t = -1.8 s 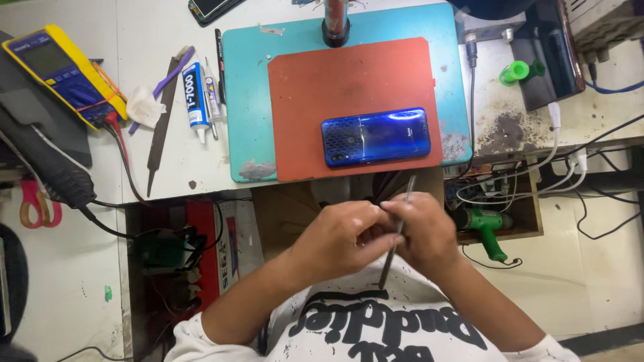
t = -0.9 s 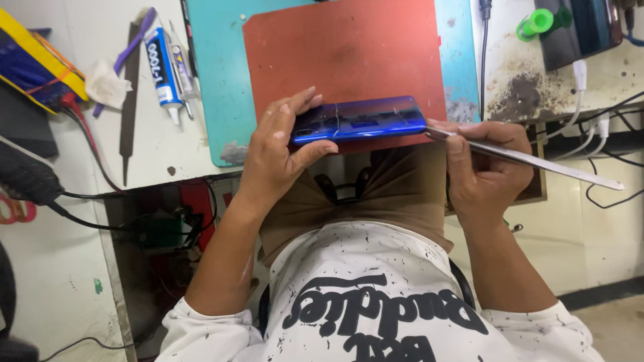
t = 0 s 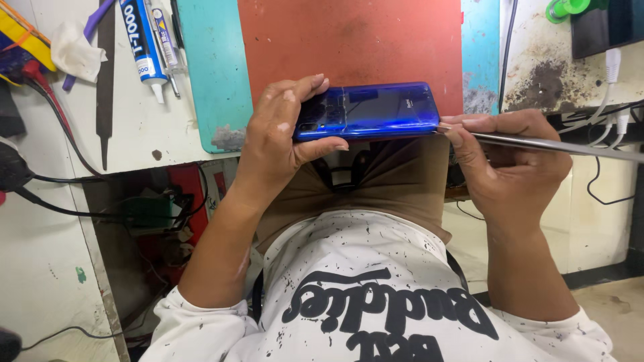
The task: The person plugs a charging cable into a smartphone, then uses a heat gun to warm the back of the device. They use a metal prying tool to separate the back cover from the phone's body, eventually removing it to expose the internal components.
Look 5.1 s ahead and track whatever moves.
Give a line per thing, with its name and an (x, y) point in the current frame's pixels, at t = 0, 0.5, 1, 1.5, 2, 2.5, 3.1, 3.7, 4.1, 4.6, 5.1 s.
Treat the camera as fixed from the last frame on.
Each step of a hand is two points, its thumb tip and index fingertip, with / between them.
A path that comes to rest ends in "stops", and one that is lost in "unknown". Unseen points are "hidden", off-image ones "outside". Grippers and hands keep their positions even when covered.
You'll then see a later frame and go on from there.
blue smartphone: (364, 112) (369, 111) (382, 98) (340, 88) (352, 104) (345, 99) (364, 102) (367, 98) (370, 93) (365, 100) (355, 96)
metal tweezers: (543, 145) (560, 157) (480, 80) (445, 69) (444, 59) stops
left hand: (347, 147)/(317, 77) (350, 146)/(324, 80) (378, 143)/(371, 55) (341, 106)/(330, 78) (305, 114)/(292, 78) (301, 114)/(294, 73) (304, 120)/(291, 85) (306, 122)/(292, 92) (309, 114)/(295, 90) (305, 96)/(308, 66) (244, 66)/(257, 51)
right hand: (455, 130)/(475, 128) (488, 142)/(490, 148) (471, 118)/(491, 106) (468, 78)/(490, 44) (372, 140)/(379, 76) (365, 134)/(369, 80) (350, 132)/(350, 86) (355, 128)/(335, 86) (367, 123)/(333, 84) (379, 142)/(374, 95) (630, 81)/(641, 71)

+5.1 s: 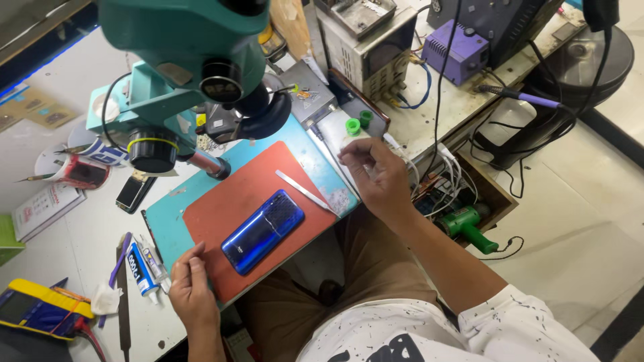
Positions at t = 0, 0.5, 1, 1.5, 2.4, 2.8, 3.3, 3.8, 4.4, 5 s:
blue smartphone: (263, 232) (263, 232) (263, 232) (263, 232) (263, 232) (273, 238) (246, 255) (247, 266) stops
thin metal prying blade: hidden hidden hidden hidden (290, 269) (342, 255) (325, 240) (273, 246) (264, 250) (263, 252)
left hand: (195, 258)/(201, 246) (185, 261)/(189, 250) (191, 273)/(190, 263) (173, 244)/(166, 233) (282, 277)/(275, 265) (282, 247)/(262, 218) (223, 264)/(215, 251) (227, 283)/(217, 268) (231, 282)/(223, 269) (230, 284)/(222, 271)
right hand: (346, 158)/(346, 152) (367, 164)/(360, 159) (352, 205)/(352, 199) (329, 198)/(327, 190) (307, 270)/(300, 262) (345, 246)/(347, 237) (332, 235)/(328, 233) (281, 244)/(278, 243) (271, 246)/(264, 246) (271, 246)/(262, 248)

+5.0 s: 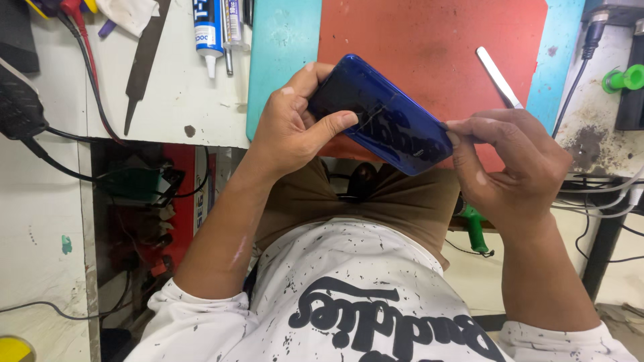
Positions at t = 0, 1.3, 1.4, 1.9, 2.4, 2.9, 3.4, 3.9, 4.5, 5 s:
blue smartphone: (381, 115) (379, 115) (377, 115) (377, 117) (378, 120) (398, 90) (415, 90) (415, 89) (425, 95) (441, 101)
thin metal prying blade: (445, 126) (438, 122) (437, 122) (432, 118) (431, 121) (462, 99) (452, 96) (449, 91) (508, 85) (451, 94)
left hand: (352, 115)/(349, 85) (357, 118)/(354, 83) (357, 118)/(354, 83) (356, 120)/(354, 84) (353, 118)/(351, 85) (363, 97)/(355, 72) (400, 92)/(422, 87) (402, 98)/(433, 96) (417, 84)/(437, 86) (417, 85)/(442, 77)
right hand: (458, 127)/(460, 124) (449, 125)/(453, 123) (448, 127)/(448, 122) (444, 125)/(446, 118) (437, 129)/(441, 122) (465, 110)/(470, 102) (464, 102)/(467, 94) (463, 98)/(463, 81) (510, 78)/(508, 66) (469, 107)/(477, 93)

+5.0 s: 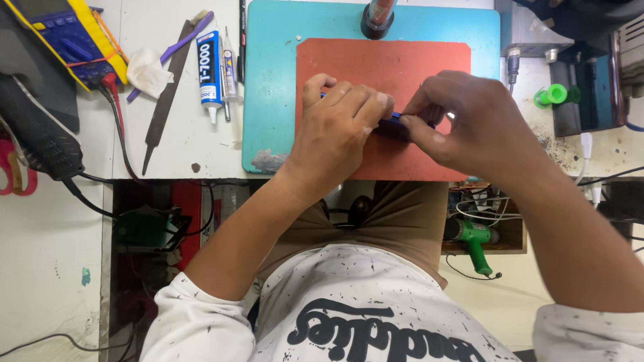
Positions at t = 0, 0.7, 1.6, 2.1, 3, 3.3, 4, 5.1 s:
blue smartphone: (387, 122) (388, 112) (387, 106) (415, 98) (424, 88) (414, 98) (410, 118) (407, 118)
left hand: (368, 112)/(384, 104) (369, 110)/(384, 101) (378, 139)/(424, 92) (407, 135)/(438, 62) (427, 127)/(400, 73) (409, 90)/(410, 84) (422, 112)/(433, 94) (397, 171)/(393, 94)
right hand: (412, 125)/(416, 114) (421, 135)/(432, 121) (426, 125)/(433, 103) (446, 118)/(462, 77) (475, 105)/(467, 48) (474, 100)/(464, 50) (471, 97)/(461, 70) (430, 128)/(442, 104)

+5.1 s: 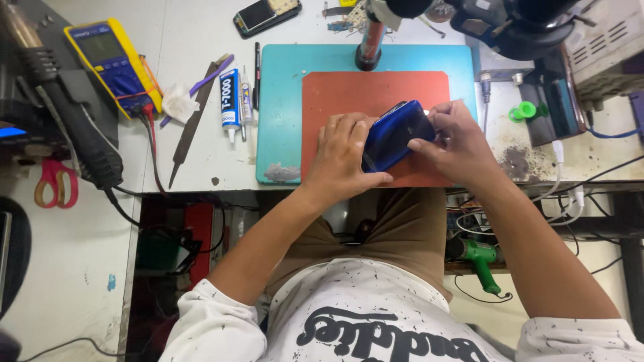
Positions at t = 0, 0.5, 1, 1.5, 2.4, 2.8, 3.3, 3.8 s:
blue smartphone: (392, 139) (377, 155) (373, 158) (377, 157) (375, 159) (373, 158) (373, 152) (366, 157)
large broken back cover piece: hidden (408, 172) (391, 204) (407, 222) (431, 100) stops
left hand: (387, 184)/(377, 119) (369, 196)/(369, 127) (364, 204)/(367, 133) (362, 206)/(365, 136) (327, 165)/(374, 143) (320, 167)/(367, 150) (309, 152)/(323, 146) (291, 172)/(308, 142)
right hand: (413, 147)/(421, 127) (415, 188)/(422, 168) (409, 210)/(405, 198) (416, 223)/(424, 216) (386, 186)/(390, 136) (382, 190)/(401, 126) (382, 187)/(395, 131) (382, 188)/(391, 133)

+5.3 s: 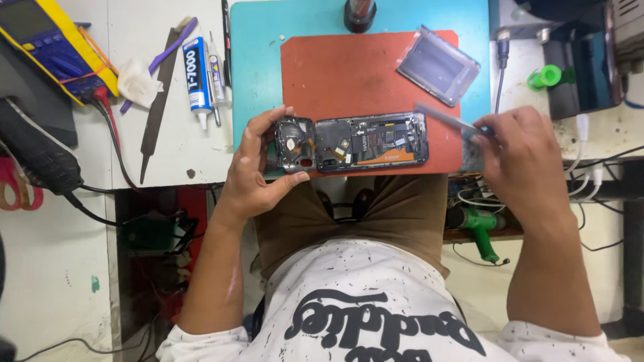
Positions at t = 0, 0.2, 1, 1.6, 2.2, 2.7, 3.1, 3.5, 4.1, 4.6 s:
metal tweezers: (453, 121) (540, 97) (429, 114) (445, 63) (381, 175) hidden hidden hidden hidden hidden
large broken back cover piece: (438, 65) (438, 65) (369, 132) (255, 27) (263, 23) stops
crumpled white tissue: (139, 84) (139, 84) (139, 84) (139, 84) (139, 84) (156, 90) (170, 94) (381, 237) (495, 256) hidden
purple toothbrush: (163, 57) (163, 57) (163, 57) (163, 57) (163, 57) (181, 28) (175, 76) (175, 76) (175, 76) hidden
left hand: (309, 179)/(285, 110) (311, 182)/(285, 109) (354, 142)/(341, 92) (252, 62)/(233, 43) (233, 104)/(245, 107) (175, 43)/(164, 32) (163, 59)/(155, 58) (381, 251)/(395, 248) (370, 260)/(373, 253) (346, 258)/(345, 255)
right hand: (481, 137)/(488, 125) (544, 121)/(555, 108) (415, 121)/(426, 101) (459, 74)/(464, 68) (399, 197)/(401, 179) (434, 229)/(426, 221) (430, 222)/(426, 214) (383, 267)/(384, 237) (496, 261)/(494, 259) (485, 202)/(495, 191)

